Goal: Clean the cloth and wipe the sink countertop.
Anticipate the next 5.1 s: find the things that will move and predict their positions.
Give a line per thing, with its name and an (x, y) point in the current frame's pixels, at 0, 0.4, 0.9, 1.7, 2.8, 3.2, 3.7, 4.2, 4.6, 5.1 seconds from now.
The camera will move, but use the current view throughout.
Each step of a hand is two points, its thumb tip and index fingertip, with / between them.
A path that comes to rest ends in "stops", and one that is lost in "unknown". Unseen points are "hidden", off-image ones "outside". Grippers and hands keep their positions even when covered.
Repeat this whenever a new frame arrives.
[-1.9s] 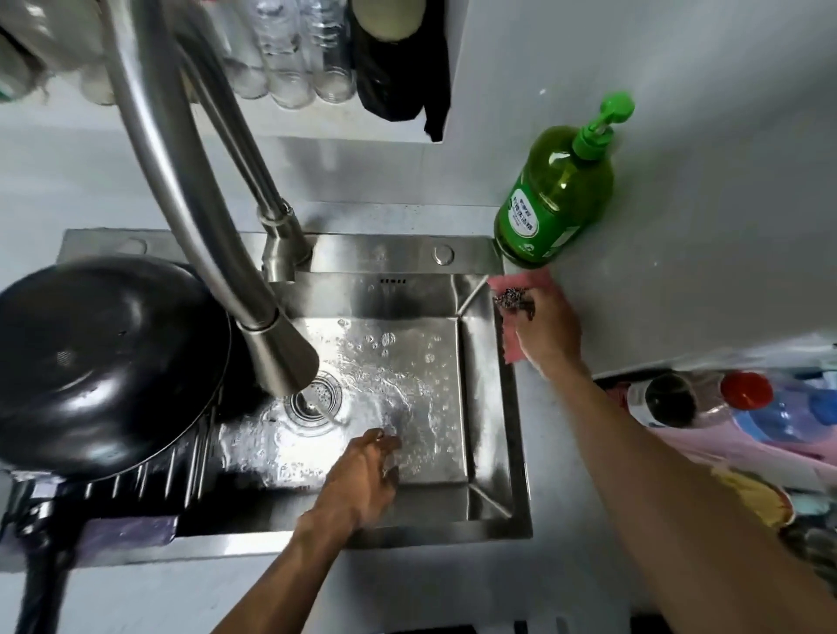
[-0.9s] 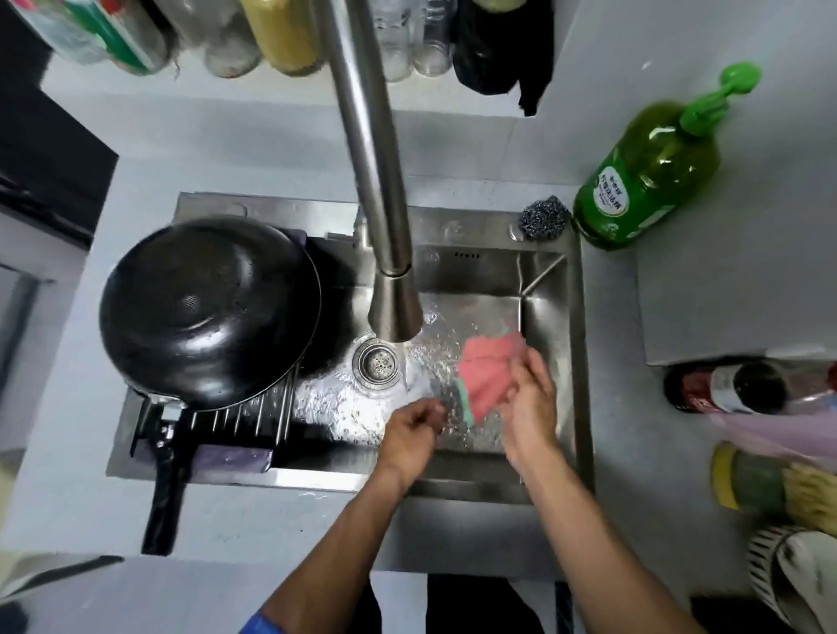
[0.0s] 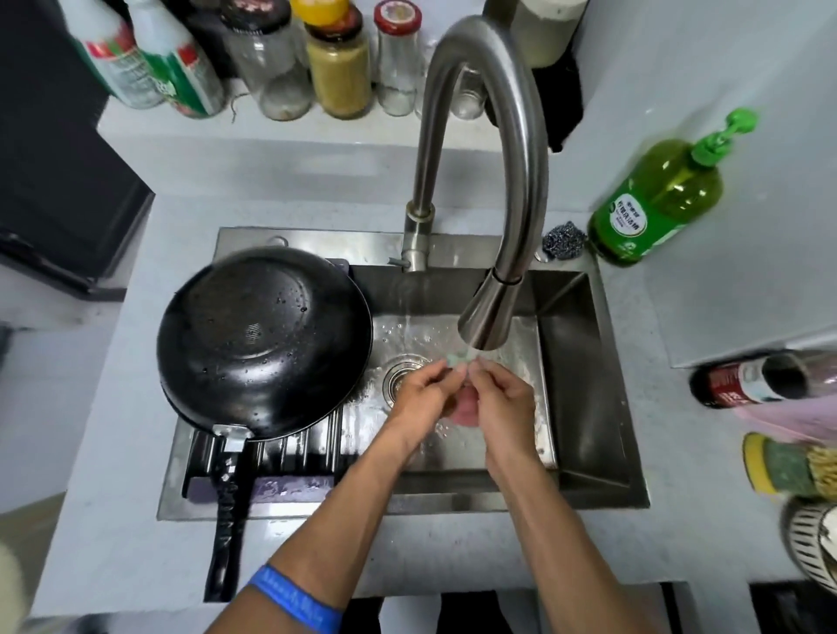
pink and green cloth: (463, 399) (472, 371) (458, 387) (474, 371) (557, 420) (582, 405) (598, 443) (633, 470) (676, 495) (734, 581)
left hand: (464, 370)/(469, 364) (464, 368)/(463, 354) (453, 366)/(473, 374) (459, 364)/(455, 363) (564, 413)/(557, 400) (554, 400)/(551, 409) (588, 407)/(603, 411) (641, 451)/(644, 467) (665, 472)/(664, 499) (673, 594)/(652, 554)
right hand: (475, 365)/(463, 363) (508, 347)/(494, 350) (466, 356)/(471, 345) (452, 387)/(445, 379) (601, 409)/(583, 401) (611, 391)/(604, 374) (634, 434)/(596, 429) (681, 476)/(640, 483) (701, 497)/(712, 476) (798, 562)/(787, 553)

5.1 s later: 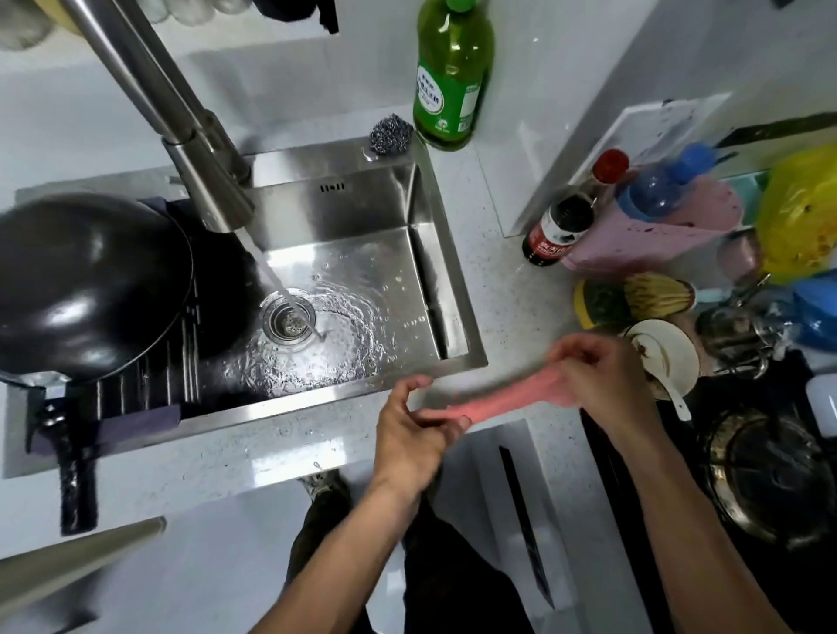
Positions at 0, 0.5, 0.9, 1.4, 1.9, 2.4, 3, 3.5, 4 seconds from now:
pink and green cloth: (507, 396) (465, 380) (380, 389) (274, 417) (173, 442) (100, 472) outside outside outside
black wok: (79, 288) (79, 288) (79, 288) (84, 280) (60, 283) (94, 270) (92, 288) stops
left hand: (462, 421)/(441, 392) (377, 441)/(374, 441) (261, 462)/(262, 459) (101, 498)/(70, 497) (66, 502)/(35, 505) (101, 515)/(134, 489) outside outside outside
right hand: (562, 368)/(544, 360) (440, 398)/(468, 365) (337, 419)/(349, 373) (248, 451)/(269, 400) (134, 485)/(153, 429) (106, 479)/(112, 467) (46, 507)/(81, 494) outside/(0, 489) outside

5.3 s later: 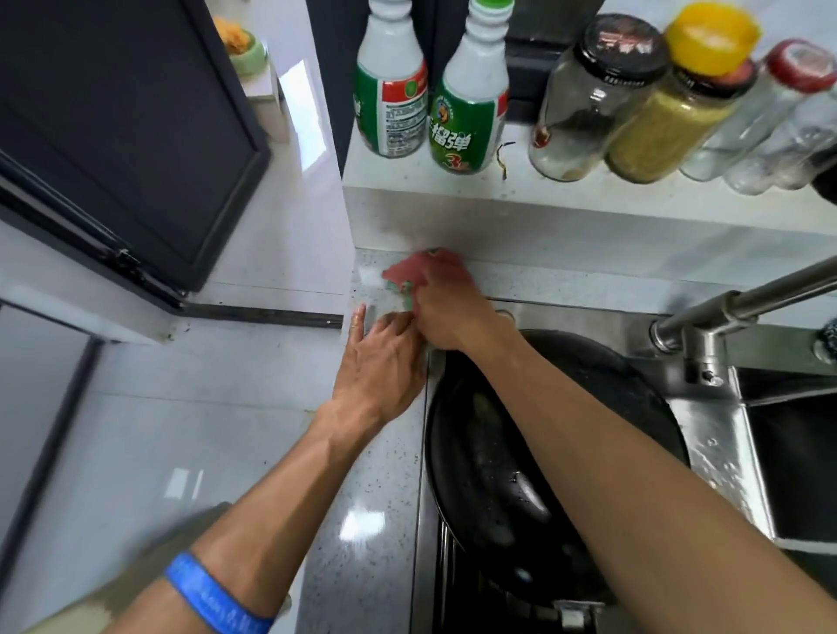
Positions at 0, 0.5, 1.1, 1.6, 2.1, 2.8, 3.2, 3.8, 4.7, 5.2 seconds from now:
pink and green cloth: (428, 272) (538, 282) (641, 304) (694, 359) (836, 548) (818, 573) (815, 532) (822, 528) (834, 522) outside
black wok: (549, 468) (549, 468) (530, 463) (525, 463) (497, 445) stops
left hand: (422, 346)/(422, 330) (489, 338)/(498, 302) (584, 385)/(554, 324) (626, 422)/(618, 383) outside (787, 606)/(788, 557) (803, 530)/outside outside/(830, 558) (767, 569)/(790, 572) outside
right hand: (416, 314)/(404, 286) (521, 288)/(505, 267) (610, 316)/(588, 337) (712, 422)/(695, 384) outside/(816, 531) outside (810, 522)/(793, 531) (813, 543)/(794, 527) (805, 542)/(804, 517) outside

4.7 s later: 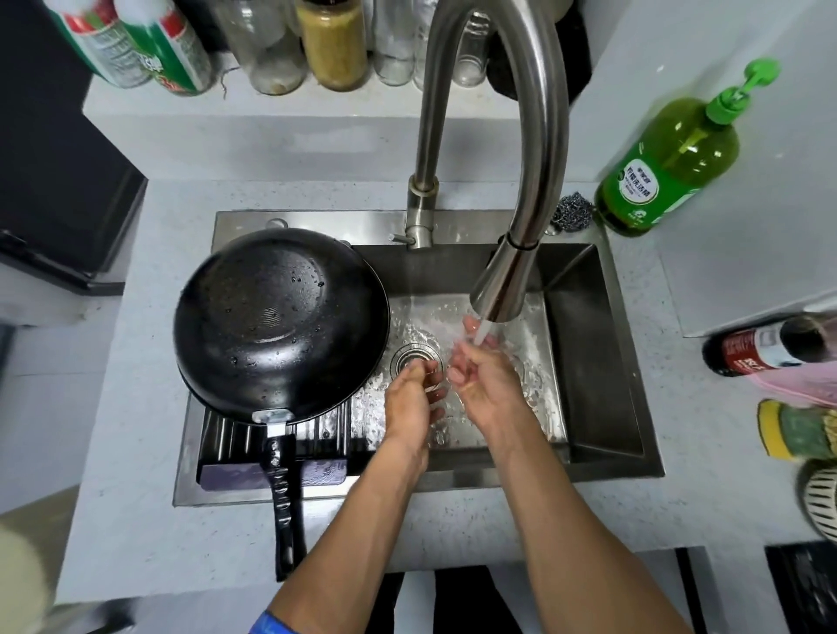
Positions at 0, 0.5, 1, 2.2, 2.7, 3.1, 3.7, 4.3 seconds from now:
pink and green cloth: (473, 327) (493, 357) (519, 395) (652, 298) (689, 334) (637, 316) (632, 273) (467, 206)
steel wool scrubber: (572, 213) (572, 213) (572, 213) (572, 213) (572, 213) (572, 213) (569, 219) (472, 274)
left hand: (421, 364)/(443, 367) (527, 345)/(468, 286) (456, 376)/(430, 358) (630, 304)/(618, 289) (647, 310)/(653, 307) (596, 302)/(605, 289) (565, 233)/(567, 213) (485, 280)/(477, 275)
right hand: (455, 344)/(456, 328) (507, 366)/(506, 384) (520, 396)/(521, 385) (679, 265)/(662, 269) (765, 285)/(747, 323) (617, 346)/(607, 318) (617, 285)/(615, 265) (461, 225)/(445, 208)

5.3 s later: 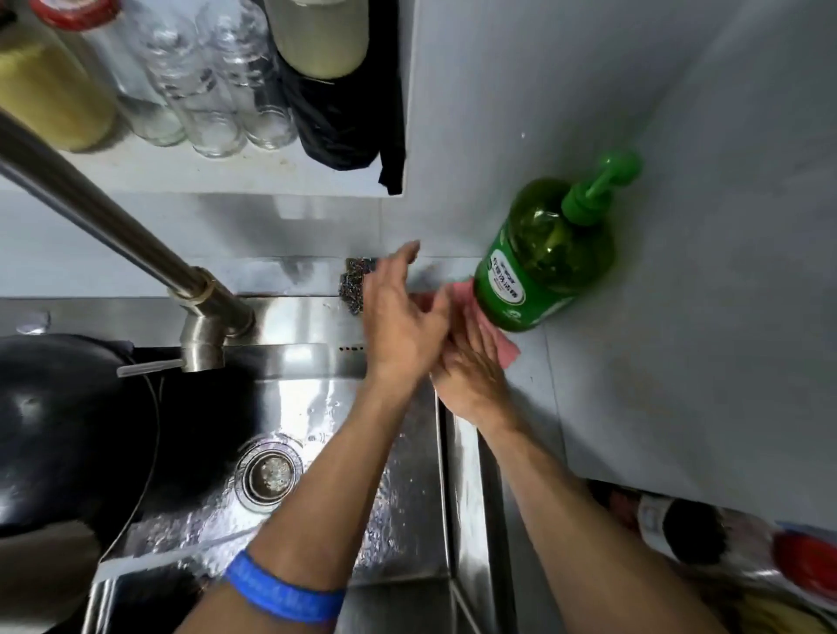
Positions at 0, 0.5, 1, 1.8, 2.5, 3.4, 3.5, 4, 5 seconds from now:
pink and green cloth: (437, 319) (506, 329) (516, 380) outside (148, 586) (142, 547) hidden hidden (134, 576)
green dish soap pump bottle: (545, 255) (553, 233) (524, 255) (535, 253) stops

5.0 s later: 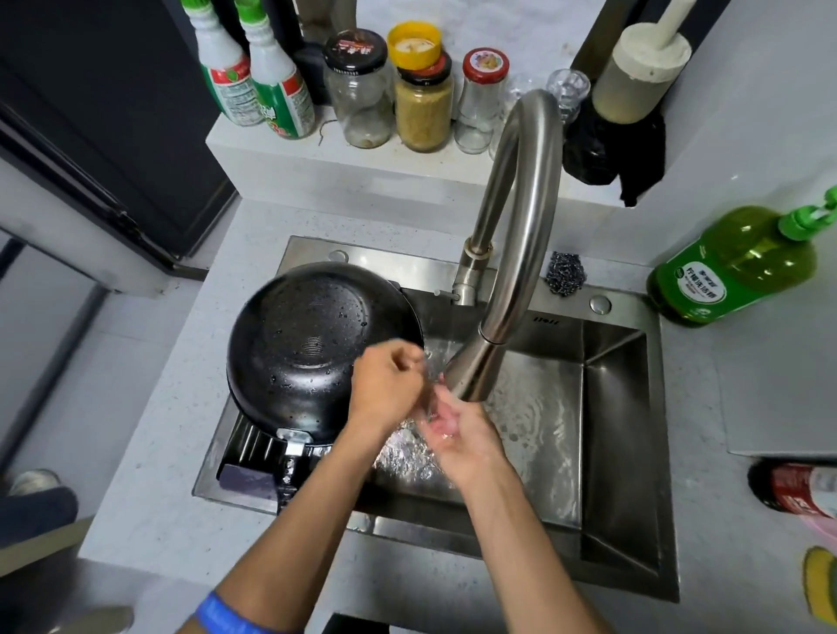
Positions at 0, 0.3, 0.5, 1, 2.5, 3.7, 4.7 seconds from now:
pink and green cloth: (442, 418) (457, 424) (454, 425) (445, 428) (556, 522) (705, 431) (710, 391)
metal faucet lever: (442, 293) (445, 291) (444, 292) (461, 278) (461, 286) stops
left hand: (424, 360)/(431, 356) (451, 292)/(449, 294) (454, 301)/(449, 293) (454, 278)/(456, 290) (535, 540)/(524, 475) (637, 428)/(652, 391) (667, 375)/(691, 351)
right hand: (428, 395)/(426, 388) (445, 400)/(433, 393) (431, 409)/(428, 392) (429, 409)/(428, 393) (580, 431)/(527, 454) (737, 443)/(750, 416) (734, 425)/(742, 397)

